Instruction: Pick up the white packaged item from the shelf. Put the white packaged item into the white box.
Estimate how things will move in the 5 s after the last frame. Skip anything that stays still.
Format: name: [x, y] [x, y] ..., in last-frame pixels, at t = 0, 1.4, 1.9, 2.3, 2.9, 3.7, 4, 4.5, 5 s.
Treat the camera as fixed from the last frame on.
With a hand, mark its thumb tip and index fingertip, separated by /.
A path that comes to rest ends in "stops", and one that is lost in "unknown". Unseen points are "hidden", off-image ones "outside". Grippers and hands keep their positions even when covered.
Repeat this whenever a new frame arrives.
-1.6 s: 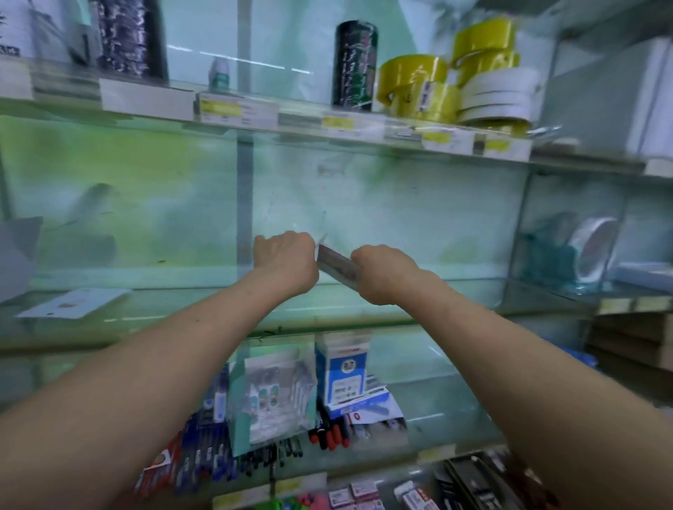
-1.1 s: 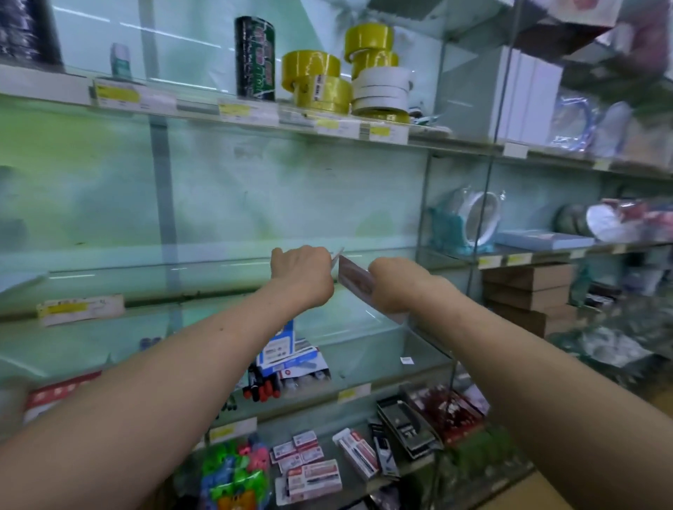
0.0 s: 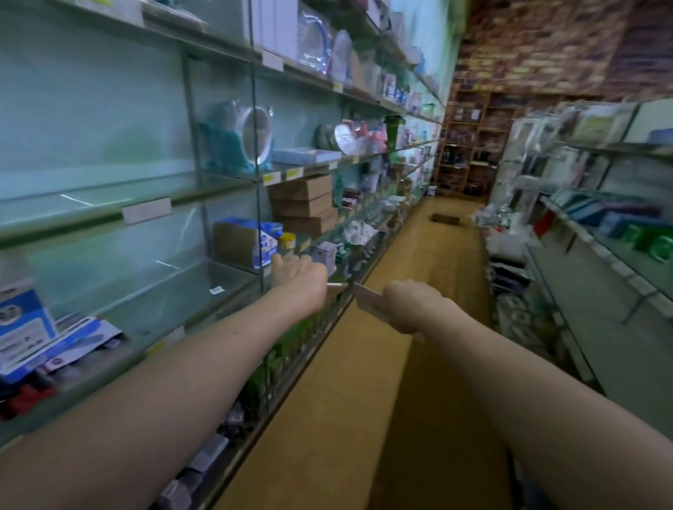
pink packaged card with cartoon: [334, 285] [478, 267] [453, 226] [436, 208] [430, 176] [382, 140] [364, 132] [329, 140] [331, 141]
pale pink packaged card: [370, 301] [497, 269] [467, 230] [450, 210] [441, 176] [393, 140] [373, 138] [348, 128] [339, 127]
left hand: [311, 285]/[317, 279] [467, 262]/[463, 256] [443, 223]/[440, 219] [427, 205]/[426, 203] [423, 175]/[422, 173] [377, 141]/[375, 142] [360, 132]/[361, 135] [329, 128]/[319, 113] [326, 122]/[330, 135]
right hand: [391, 309]/[390, 311] [514, 271]/[510, 272] [482, 229]/[478, 230] [462, 209]/[458, 211] [456, 174]/[449, 176] [405, 144]/[394, 142] [383, 140]/[374, 135] [350, 132]/[349, 129] [339, 127]/[336, 130]

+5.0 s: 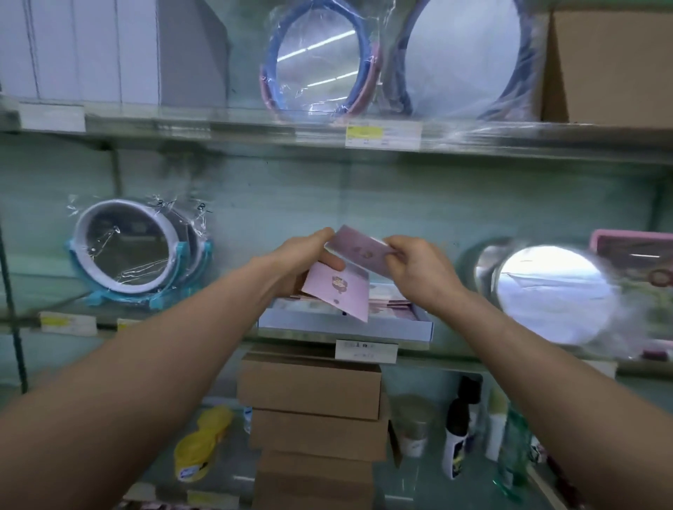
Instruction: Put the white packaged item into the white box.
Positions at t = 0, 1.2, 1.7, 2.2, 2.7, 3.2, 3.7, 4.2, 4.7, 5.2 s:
pink packaged card with cartoon: [339, 287] [306, 281] [315, 288] [308, 286] [312, 284] [353, 263] [350, 275] [358, 276] [362, 307] [363, 307]
pale pink packaged card: [361, 250] [358, 255] [326, 251] [353, 291] [350, 303] [364, 300] [364, 300] [364, 300] hidden hidden
left hand: [331, 233]/[341, 271] [299, 261]/[299, 263] [311, 267]/[314, 273] [290, 277]/[297, 268] [295, 283]/[288, 260] [317, 248]/[323, 269] [324, 285]/[333, 267] [341, 270]/[343, 277] [329, 292]/[342, 296] [319, 288]/[332, 285]
right hand: [393, 252]/[381, 260] [382, 258]/[382, 245] [360, 269]/[347, 247] [378, 281]/[374, 292] [360, 301]/[381, 327] [365, 265]/[359, 261] [366, 298]/[377, 250] [375, 281]/[364, 283] [372, 304]/[381, 324] [342, 304]/[353, 327]

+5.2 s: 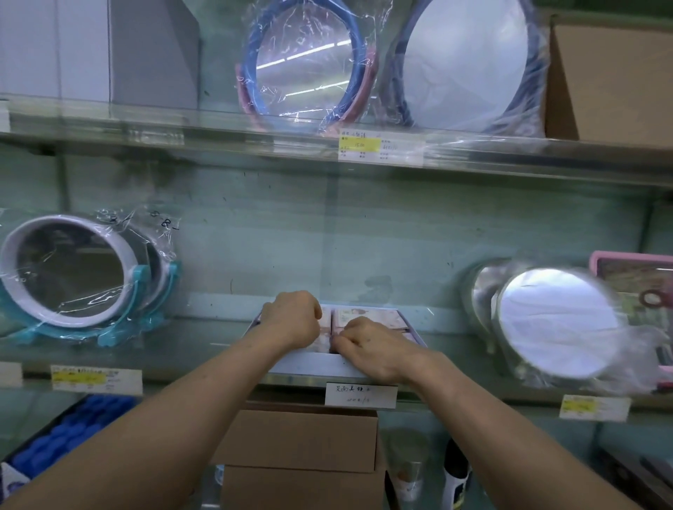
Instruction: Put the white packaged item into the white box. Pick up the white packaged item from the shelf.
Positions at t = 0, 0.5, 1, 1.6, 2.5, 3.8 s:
left hand: [305, 317]/[319, 312] [319, 321]/[322, 317] [340, 323]/[347, 318] [353, 334]/[347, 346] [262, 472]/[267, 423] outside
right hand: [333, 339]/[345, 365] [357, 320]/[355, 340] [368, 332]/[362, 335] [380, 336]/[380, 356] [349, 480]/[364, 497] outside

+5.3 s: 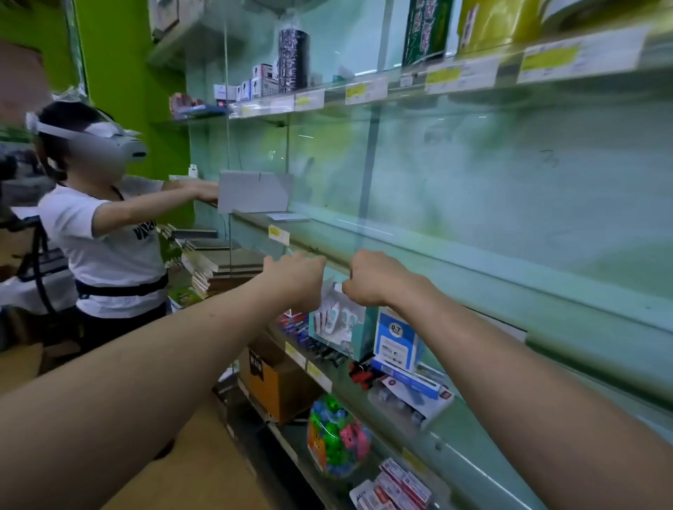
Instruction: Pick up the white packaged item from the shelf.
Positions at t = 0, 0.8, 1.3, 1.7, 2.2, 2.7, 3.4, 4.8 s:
white packaged card with cartoon: [287, 217] [287, 217] [287, 217] [287, 217] [287, 217] [278, 213] [302, 205] [418, 248]
left hand: [318, 292]/[320, 263] [274, 227]/[284, 207] [279, 211]/[285, 195] [287, 213]/[289, 196] [293, 222]/[294, 205] [294, 215]/[290, 212] [299, 207]/[309, 207] [408, 268]/[428, 259]
right hand: [355, 281]/[363, 287] [298, 222]/[294, 221] [300, 210]/[298, 211] [301, 212]/[299, 214] [297, 217]/[301, 217] [297, 218]/[299, 213] [313, 206]/[318, 206] [428, 264]/[435, 277]

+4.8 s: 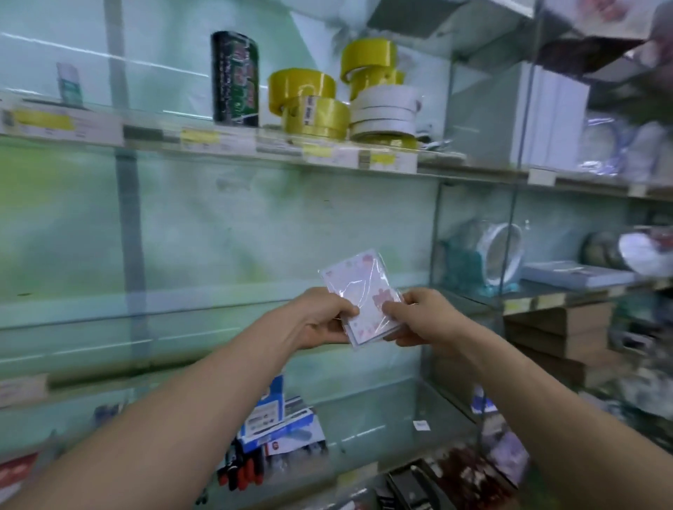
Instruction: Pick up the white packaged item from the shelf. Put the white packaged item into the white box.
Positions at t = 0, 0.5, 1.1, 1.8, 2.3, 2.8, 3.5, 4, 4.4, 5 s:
white packaged card with cartoon: [363, 298] [548, 344] outside outside outside outside [613, 247] [594, 250] [605, 257] [600, 272]
left hand: [355, 318]/[362, 303] [528, 356]/[535, 348] [658, 331]/outside outside outside outside [599, 249]/[596, 248] [580, 244]/[581, 240] [589, 252]/[591, 256] [588, 274]/[581, 278]
right hand: [380, 307]/[389, 313] [567, 356]/[574, 338] outside outside outside outside [615, 245]/[613, 245] [587, 247]/[585, 240] [589, 260]/[606, 263] [599, 270]/[591, 274]

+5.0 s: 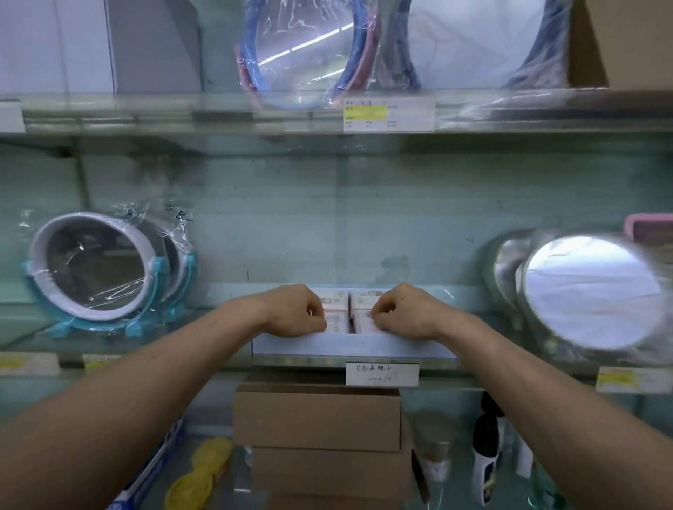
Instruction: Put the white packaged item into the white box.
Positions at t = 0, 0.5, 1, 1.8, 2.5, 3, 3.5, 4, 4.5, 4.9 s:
white packaged card with cartoon: [332, 322] [309, 306] stops
left hand: [325, 322]/[320, 329] [333, 301]/[323, 296] [332, 301]/[323, 297] [334, 298]/[324, 296] [334, 298]/[330, 290] [335, 307]/[347, 300] [372, 297]/[360, 310] [350, 302]/[343, 304] [373, 291]/[357, 299] [371, 298]/[355, 302]
right hand: [380, 316]/[371, 323] [361, 294]/[363, 296] [346, 306]/[345, 304] [352, 310]/[346, 308] [352, 282]/[351, 279] [371, 309]/[364, 296] [383, 308]/[382, 319] [389, 305]/[375, 311] [389, 307]/[372, 314] [391, 307]/[381, 319]

